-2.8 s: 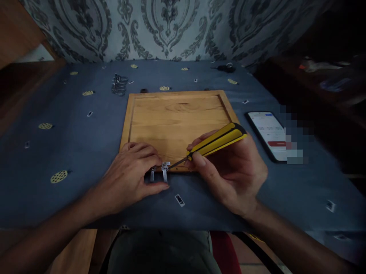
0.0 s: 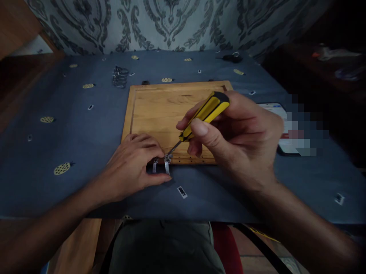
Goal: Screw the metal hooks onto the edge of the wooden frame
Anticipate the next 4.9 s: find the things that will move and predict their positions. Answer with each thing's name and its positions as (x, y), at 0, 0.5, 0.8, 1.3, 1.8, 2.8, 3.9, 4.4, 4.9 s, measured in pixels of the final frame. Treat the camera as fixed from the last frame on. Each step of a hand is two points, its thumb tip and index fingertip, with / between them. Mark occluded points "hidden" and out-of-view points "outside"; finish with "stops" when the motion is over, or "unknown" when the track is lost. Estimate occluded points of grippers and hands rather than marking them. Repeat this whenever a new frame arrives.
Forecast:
yellow and black screwdriver: (202, 117) (197, 125) (191, 122) (191, 122) (192, 121) (205, 123) (187, 125) (219, 111) (199, 123)
right hand: (182, 121)/(193, 129) (166, 146)/(190, 136) (174, 138)/(178, 111) (174, 138)/(178, 132) (174, 141)/(177, 132) (184, 135)/(188, 134) (175, 141)/(178, 141) (190, 125)/(203, 128) (175, 136)/(187, 136)

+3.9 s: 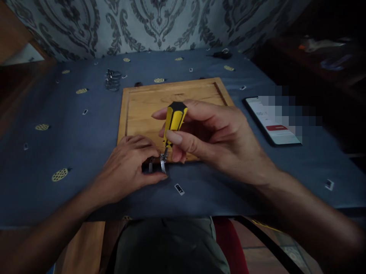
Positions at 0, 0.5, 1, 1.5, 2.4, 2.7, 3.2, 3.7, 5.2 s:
yellow and black screwdriver: (173, 124) (200, 109) (185, 122) (176, 123) (197, 119) (198, 122) (192, 124) (201, 122) (183, 123)
right hand: (161, 141)/(167, 140) (173, 124)/(189, 127) (163, 135)/(177, 134) (159, 138)/(167, 137) (179, 121)/(192, 128) (180, 125)/(193, 132) (170, 138)/(189, 135) (182, 127)/(201, 133) (159, 146)/(176, 137)

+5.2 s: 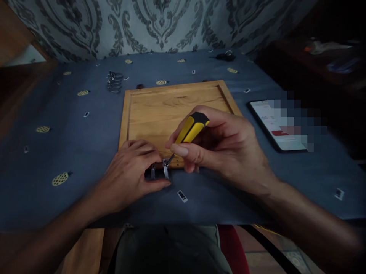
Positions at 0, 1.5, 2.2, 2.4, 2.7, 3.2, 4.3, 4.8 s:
yellow and black screwdriver: (189, 132) (194, 133) (157, 132) (156, 130) (187, 126) (188, 130) (203, 130) (201, 128)
left hand: (167, 177)/(161, 168) (167, 178)/(163, 167) (167, 177)/(170, 164) (166, 177)/(171, 164) (167, 177)/(162, 168) stops
right hand: (163, 157)/(180, 146) (172, 146)/(181, 136) (139, 155)/(159, 145) (139, 155)/(165, 145) (163, 141)/(180, 139) (172, 143)/(181, 141) (180, 140)/(194, 142) (185, 130)/(195, 135)

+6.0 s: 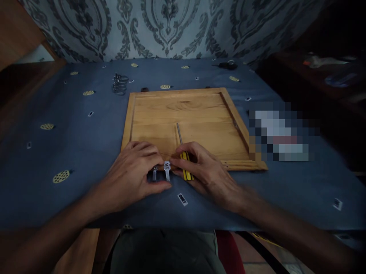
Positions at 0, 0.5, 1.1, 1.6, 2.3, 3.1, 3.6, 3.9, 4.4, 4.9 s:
yellow and black screwdriver: (185, 157) (185, 161) (184, 162) stops
left hand: (169, 184)/(164, 170) (170, 184)/(164, 168) (166, 189)/(157, 161) (173, 191)/(163, 166) (158, 185)/(153, 163) (161, 186)/(154, 165) (171, 184)/(162, 166) (169, 183)/(162, 168) (156, 188)/(148, 157) (161, 187)/(153, 162)
right hand: (180, 167)/(168, 167) (179, 169)/(169, 166) (181, 166)/(170, 167) (181, 168)/(169, 168) (187, 165)/(171, 167) stops

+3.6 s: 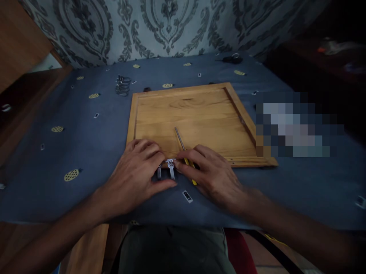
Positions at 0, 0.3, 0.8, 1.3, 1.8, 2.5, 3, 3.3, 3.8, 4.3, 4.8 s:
yellow and black screwdriver: (187, 161) (187, 162) (187, 162) (188, 162) (187, 162) (187, 162) (194, 160) (245, 132) (221, 139) (217, 138) (197, 138)
left hand: (175, 182)/(166, 163) (174, 180)/(166, 166) (161, 185)/(152, 155) (166, 185)/(157, 160) (177, 184)/(167, 164) (177, 182)/(168, 168) stops
right hand: (189, 163)/(175, 165) (188, 164)/(175, 165) (191, 163)/(176, 166) (191, 163)/(176, 167) (185, 165)/(174, 166) (187, 164)/(174, 166) (190, 166)/(177, 164) (225, 135)/(219, 126) (203, 137)/(207, 144) (194, 137)/(198, 142) (168, 152)/(182, 147)

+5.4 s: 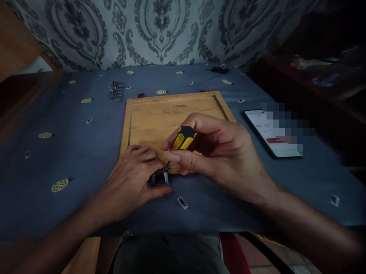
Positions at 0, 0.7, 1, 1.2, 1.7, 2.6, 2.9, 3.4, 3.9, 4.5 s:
yellow and black screwdriver: (182, 142) (198, 139) (195, 142) (194, 141) (191, 147) (211, 133) (189, 154) (187, 169) (211, 140) (212, 139)
left hand: (170, 186)/(172, 168) (169, 186)/(166, 171) (168, 184)/(165, 172) (168, 184)/(165, 173) (170, 184)/(167, 173) (168, 185)/(165, 173) (168, 185)/(163, 173) (167, 186)/(166, 171) (172, 186)/(165, 172) (172, 186)/(164, 174)
right hand: (159, 157)/(176, 150) (189, 140)/(194, 150) (187, 143)/(187, 150) (185, 141)/(186, 149) (167, 163)/(193, 157) (188, 139)/(205, 146) (172, 145)/(192, 156) (169, 155)/(188, 166) (204, 131)/(201, 142) (206, 137)/(202, 137)

